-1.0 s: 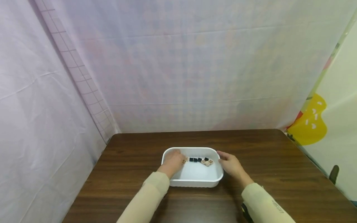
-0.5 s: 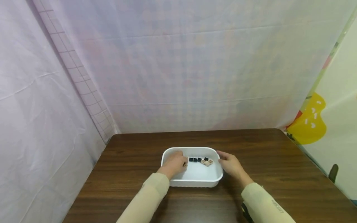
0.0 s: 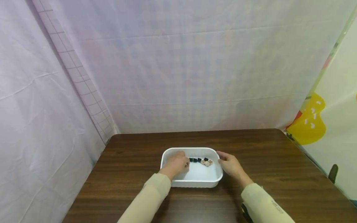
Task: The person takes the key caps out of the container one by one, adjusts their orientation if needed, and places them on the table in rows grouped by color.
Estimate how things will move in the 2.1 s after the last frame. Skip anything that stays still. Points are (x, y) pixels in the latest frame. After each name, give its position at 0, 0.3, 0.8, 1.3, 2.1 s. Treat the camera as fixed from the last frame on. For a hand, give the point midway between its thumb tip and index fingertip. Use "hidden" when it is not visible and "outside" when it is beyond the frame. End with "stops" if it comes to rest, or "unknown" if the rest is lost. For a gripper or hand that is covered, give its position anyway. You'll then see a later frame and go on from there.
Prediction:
beige key cap: hidden hidden (189, 159) (187, 156) (167, 148)
left hand: (192, 166) (193, 165) (195, 160) (197, 156) (173, 147)

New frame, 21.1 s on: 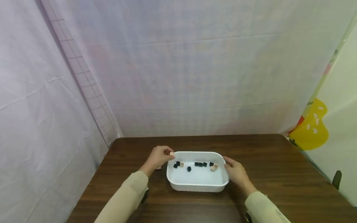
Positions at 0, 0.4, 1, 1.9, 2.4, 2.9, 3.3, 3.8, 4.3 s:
beige key cap: (172, 154) (148, 161) (148, 167) stops
left hand: (179, 153) (156, 161) (155, 167) (153, 167) (154, 167) (161, 155) (192, 153) (216, 164) (216, 169)

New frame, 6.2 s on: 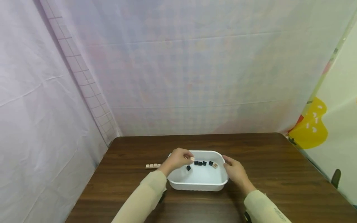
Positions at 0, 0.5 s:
beige key cap: (192, 159) (180, 153)
left hand: (198, 158) (186, 153)

